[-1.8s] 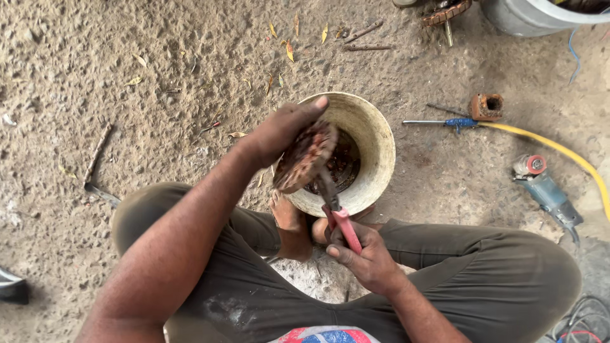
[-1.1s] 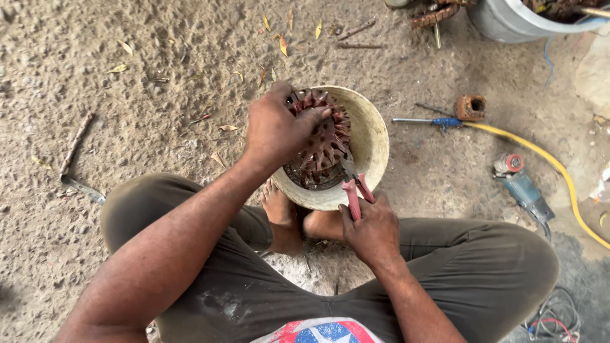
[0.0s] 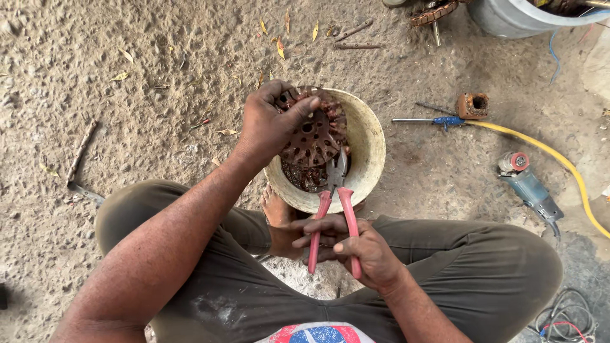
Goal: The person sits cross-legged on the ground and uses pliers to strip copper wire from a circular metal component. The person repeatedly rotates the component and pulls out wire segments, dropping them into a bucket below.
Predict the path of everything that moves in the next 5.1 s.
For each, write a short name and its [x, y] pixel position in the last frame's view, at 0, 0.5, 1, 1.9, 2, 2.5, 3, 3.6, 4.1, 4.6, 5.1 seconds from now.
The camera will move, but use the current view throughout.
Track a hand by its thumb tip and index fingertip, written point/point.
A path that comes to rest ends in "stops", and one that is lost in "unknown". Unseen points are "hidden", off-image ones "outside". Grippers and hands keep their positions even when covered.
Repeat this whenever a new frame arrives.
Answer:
round metal stator with copper windings: [309, 128] [309, 141] [300, 135] [290, 150] [292, 151] [283, 143] [304, 134] [299, 138] [285, 143] [277, 139] [286, 157]
pink-handled pliers: [335, 201] [329, 208] [329, 199] [331, 203] [331, 204] [334, 199] [337, 201] [334, 200] [327, 209] [314, 216] [325, 207]
left hand: [317, 102]/[302, 102] [294, 93]/[303, 115] [286, 83]/[302, 115] [319, 110]/[309, 127] [320, 111]/[308, 130] [314, 125]/[294, 120] [334, 120]/[299, 117] [307, 82]/[287, 112] [287, 78]/[286, 113] [278, 76]/[283, 113] [303, 94]/[303, 133]
right hand: [339, 248]/[308, 227] [332, 258]/[302, 231] [329, 239]/[313, 218] [329, 236]/[325, 216] [325, 240]/[322, 228] [323, 228]/[330, 213] [324, 230]/[334, 220] [327, 234]/[318, 230] [332, 246]/[314, 220] [321, 263]/[307, 229] [325, 239]/[324, 208]

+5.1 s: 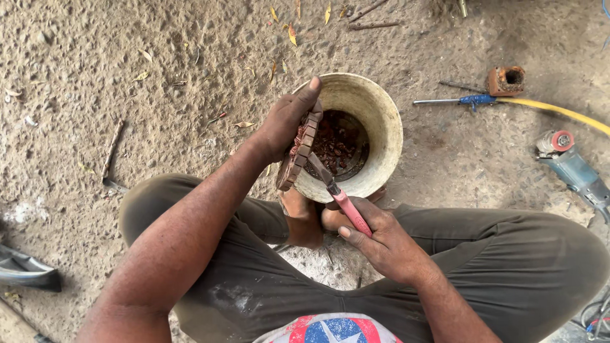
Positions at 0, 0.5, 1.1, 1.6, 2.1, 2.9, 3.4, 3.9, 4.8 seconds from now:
round metal stator with copper windings: [299, 148] [313, 145] [325, 120] [308, 103] [318, 113] [305, 137] [310, 135] [306, 142] [320, 138]
pink-handled pliers: [340, 197] [348, 206] [369, 180] [369, 173] [372, 173] [337, 192] [342, 194] [345, 189] [349, 197]
left hand: [314, 81]/[316, 122] [324, 90]/[329, 117] [328, 99]/[313, 102] [316, 86]/[293, 85] [327, 93]/[305, 93] [310, 82]/[324, 114] [333, 92]/[318, 109] [321, 85]/[336, 107] [335, 86]/[333, 103]
right hand: [341, 230]/[340, 198] [333, 253]/[339, 252] [353, 199]/[364, 198] [360, 206]/[363, 217] [369, 210]/[364, 188] [337, 228]/[337, 193] [333, 227]/[333, 220] [341, 225]/[341, 194] [342, 234]/[340, 222]

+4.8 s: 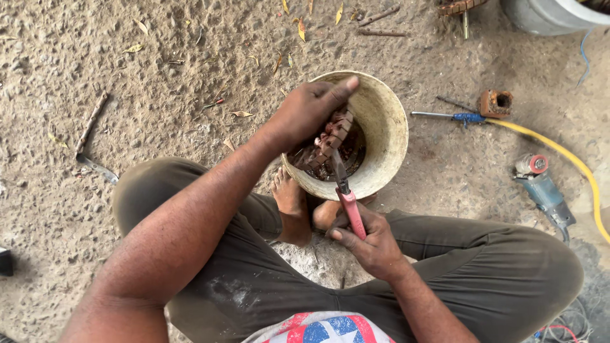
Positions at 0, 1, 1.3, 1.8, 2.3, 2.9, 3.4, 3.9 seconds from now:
round metal stator with copper windings: [325, 136] [332, 120] [336, 124] [360, 139] [313, 101] [357, 160] [361, 162] [438, 152]
pink-handled pliers: [347, 197] [364, 184] [370, 188] [359, 181] [352, 183] [400, 163] [399, 159] [480, 165]
left hand: [350, 87]/[341, 103] [344, 104]/[324, 95] [346, 109]/[325, 88] [361, 140]/[351, 113] [323, 87]/[305, 79] [379, 148]/[368, 128] [373, 124]/[352, 115] [326, 91]/[312, 70]
right hand: [337, 233]/[335, 222] [347, 212]/[346, 206] [354, 228]/[340, 216] [342, 201]/[344, 192] [344, 216]/[342, 202] [377, 180]/[373, 179] [381, 167]/[378, 165] [451, 159]/[451, 161]

